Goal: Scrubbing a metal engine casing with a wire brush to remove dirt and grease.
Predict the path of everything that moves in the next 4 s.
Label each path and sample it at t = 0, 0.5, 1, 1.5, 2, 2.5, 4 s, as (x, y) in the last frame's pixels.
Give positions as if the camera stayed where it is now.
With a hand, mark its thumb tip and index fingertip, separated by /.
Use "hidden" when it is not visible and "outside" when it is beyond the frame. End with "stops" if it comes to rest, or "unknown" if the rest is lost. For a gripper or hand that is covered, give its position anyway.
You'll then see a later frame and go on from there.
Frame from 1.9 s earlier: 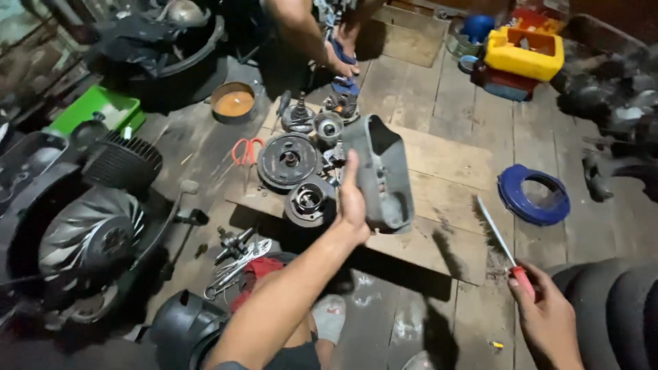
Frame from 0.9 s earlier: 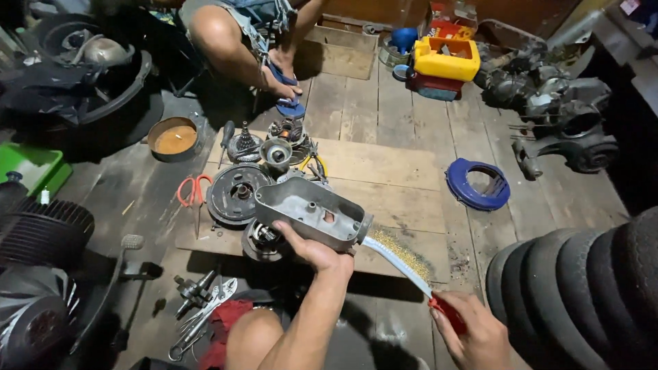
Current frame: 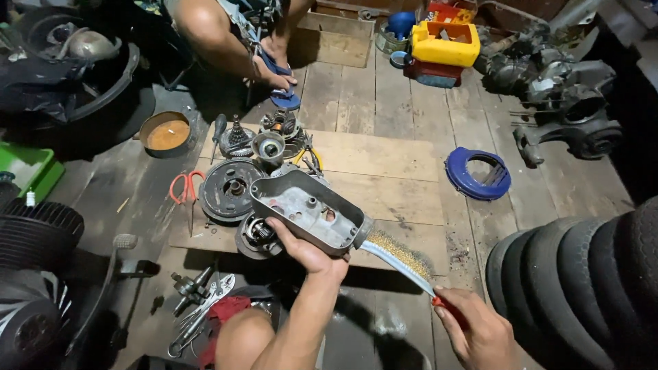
gray metal engine casing: (308, 212) (314, 215) (338, 213) (364, 227) (371, 235) (374, 232) (350, 220)
red-handled wire brush: (413, 276) (411, 278) (455, 259) (398, 245) (405, 245) (410, 244) (414, 258)
left hand: (269, 222)/(288, 190) (277, 231)/(278, 194) (314, 193)/(347, 204) (342, 219)/(355, 209) (357, 228)/(363, 218) (358, 227)/(369, 219) (329, 219)/(345, 211)
right hand: (438, 310)/(438, 290) (429, 312)/(429, 290) (472, 298)/(478, 276) (432, 296)/(413, 260) (442, 287)/(417, 254) (443, 285)/(420, 253) (447, 299)/(429, 267)

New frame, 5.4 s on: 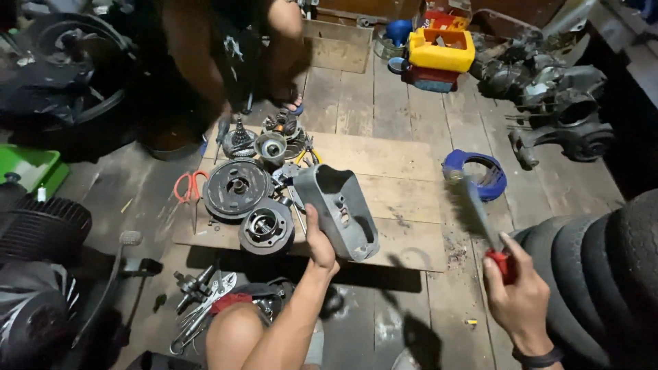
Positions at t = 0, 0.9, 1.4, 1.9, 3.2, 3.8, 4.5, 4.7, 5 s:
gray metal engine casing: (339, 212) (332, 194) (340, 195) (352, 196) (403, 266) (370, 207) stops
red-handled wire brush: (485, 226) (467, 231) (506, 227) (457, 204) (436, 197) (417, 222) (403, 216) stops
left hand: (306, 207)/(335, 192) (288, 176)/(341, 167) (301, 184)/(339, 181) (319, 191)/(336, 184) (409, 234)/(414, 240) (349, 181)/(366, 183) (348, 191)/(372, 191) (349, 190)/(348, 179) (346, 188)/(360, 175)
right hand: (489, 262)/(507, 236) (473, 263)/(480, 256) (497, 264)/(512, 251) (431, 236)/(435, 232) (434, 220)/(442, 209) (431, 256)/(428, 229) (417, 264)/(413, 225) stops

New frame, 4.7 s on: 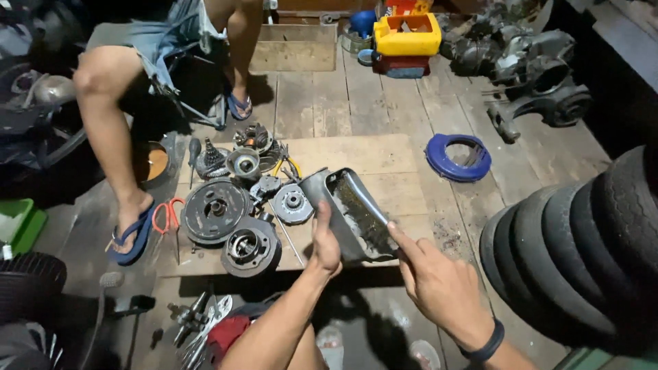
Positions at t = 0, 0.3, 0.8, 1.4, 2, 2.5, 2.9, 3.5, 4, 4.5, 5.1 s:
gray metal engine casing: (350, 215) (348, 212) (338, 211) (340, 216) (345, 221) (344, 220) (343, 220) (335, 213) (337, 213) (345, 223) (340, 221)
red-handled wire brush: (382, 218) (383, 220) (409, 220) (372, 231) (374, 224) (373, 228) (371, 228) (367, 236) (368, 233) (364, 226) (365, 231)
left hand: (320, 204)/(322, 189) (317, 202)/(334, 184) (307, 204)/(311, 197) (307, 202)/(327, 194) (305, 202)/(342, 192) (301, 203)/(344, 191) (305, 202)/(347, 194) (292, 196)/(338, 187) (297, 192)/(342, 186) (307, 197)/(349, 197) (302, 194)/(348, 193)
right hand: (402, 264)/(393, 224) (405, 265)/(394, 224) (434, 260)/(423, 228) (400, 272)/(385, 240) (397, 274)/(384, 235) (397, 277)/(382, 238) (394, 273)/(381, 234) (392, 277)/(377, 241) stops

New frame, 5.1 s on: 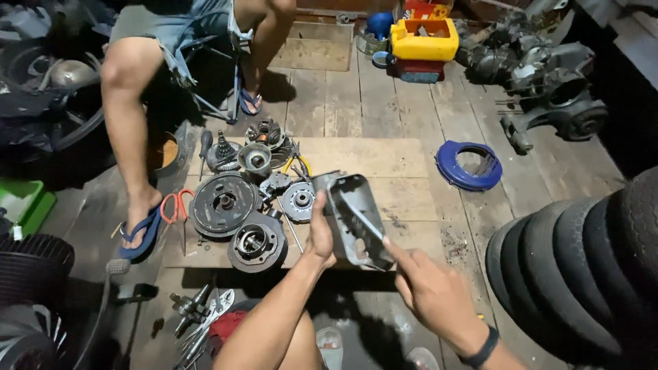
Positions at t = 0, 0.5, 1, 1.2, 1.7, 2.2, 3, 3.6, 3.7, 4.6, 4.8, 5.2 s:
red-handled wire brush: (376, 233) (377, 228) (378, 234) (376, 239) (380, 225) (377, 225) (378, 231) (384, 223) (386, 228) (382, 236) (383, 233) (385, 230)
left hand: (316, 192)/(362, 193) (325, 197)/(370, 205) (310, 191)/(353, 187) (307, 193)/(348, 197) (318, 195)/(355, 195) (317, 197)/(356, 197) (313, 195)/(343, 183) (322, 194)/(350, 184) (318, 188)/(358, 190) (312, 191)/(360, 189) (318, 191)/(366, 184) (323, 191)/(361, 183)

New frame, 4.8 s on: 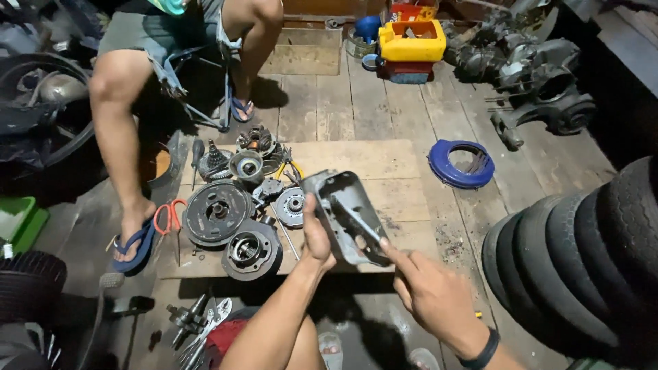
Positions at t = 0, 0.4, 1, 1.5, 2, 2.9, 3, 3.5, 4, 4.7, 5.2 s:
gray metal engine casing: (347, 218) (351, 219) (349, 218) (351, 218) (347, 212) (357, 216) (351, 210) (356, 213) (357, 214) (357, 214) (362, 220)
red-handled wire brush: (374, 235) (377, 232) (377, 225) (378, 222) (379, 226) (385, 217) (389, 222) (393, 216) (392, 217) (391, 218) (421, 193)
left hand: (307, 196)/(355, 187) (312, 196)/(350, 187) (316, 198)/(323, 185) (320, 200)/(325, 186) (311, 197)/(345, 187) (326, 196)/(351, 187) (315, 193)/(345, 182) (324, 200)/(327, 193) (323, 200)/(325, 184) (321, 198)/(324, 185) (323, 195)/(336, 190)
right hand: (398, 278)/(385, 244) (397, 276)/(387, 239) (396, 270)/(388, 233) (396, 268)/(387, 229) (397, 269)/(388, 233) (403, 263)/(395, 226) (408, 265)/(399, 230) (410, 258)/(402, 223) (410, 258)/(401, 225) (411, 258)/(402, 225) (434, 237)/(433, 204)

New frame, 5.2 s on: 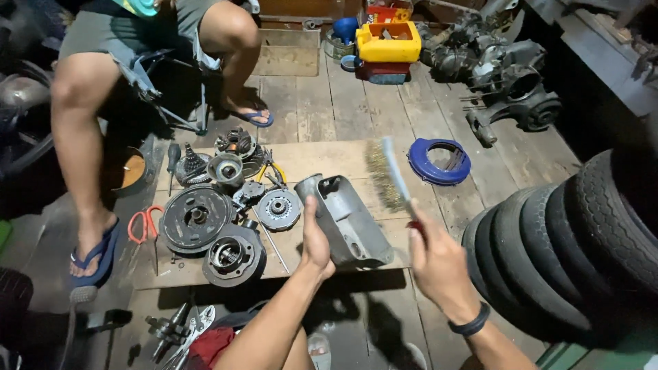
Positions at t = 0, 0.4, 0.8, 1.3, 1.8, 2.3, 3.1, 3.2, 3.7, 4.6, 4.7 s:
gray metal engine casing: (345, 220) (340, 226) (339, 221) (332, 215) (333, 213) (338, 217) stops
red-handled wire brush: (402, 191) (432, 200) (394, 224) (370, 235) (371, 232) (372, 230) (367, 237) (367, 238) (367, 241) stops
left hand: (305, 197)/(318, 191) (302, 193)/(330, 186) (305, 195)/(323, 186) (293, 200)/(330, 190) (289, 200)/(334, 190) (296, 199)/(340, 194) (291, 200)/(345, 190) (291, 199)/(340, 189) (288, 199)/(339, 190) (295, 196)/(342, 188) (293, 195)/(343, 190)
right hand: (416, 234)/(414, 202) (440, 231)/(443, 208) (415, 259)/(410, 231) (388, 277)/(379, 239) (390, 270)/(380, 239) (391, 271)/(382, 235) (392, 275)/(379, 242) (392, 277)/(378, 243) (393, 279)/(380, 248) stops

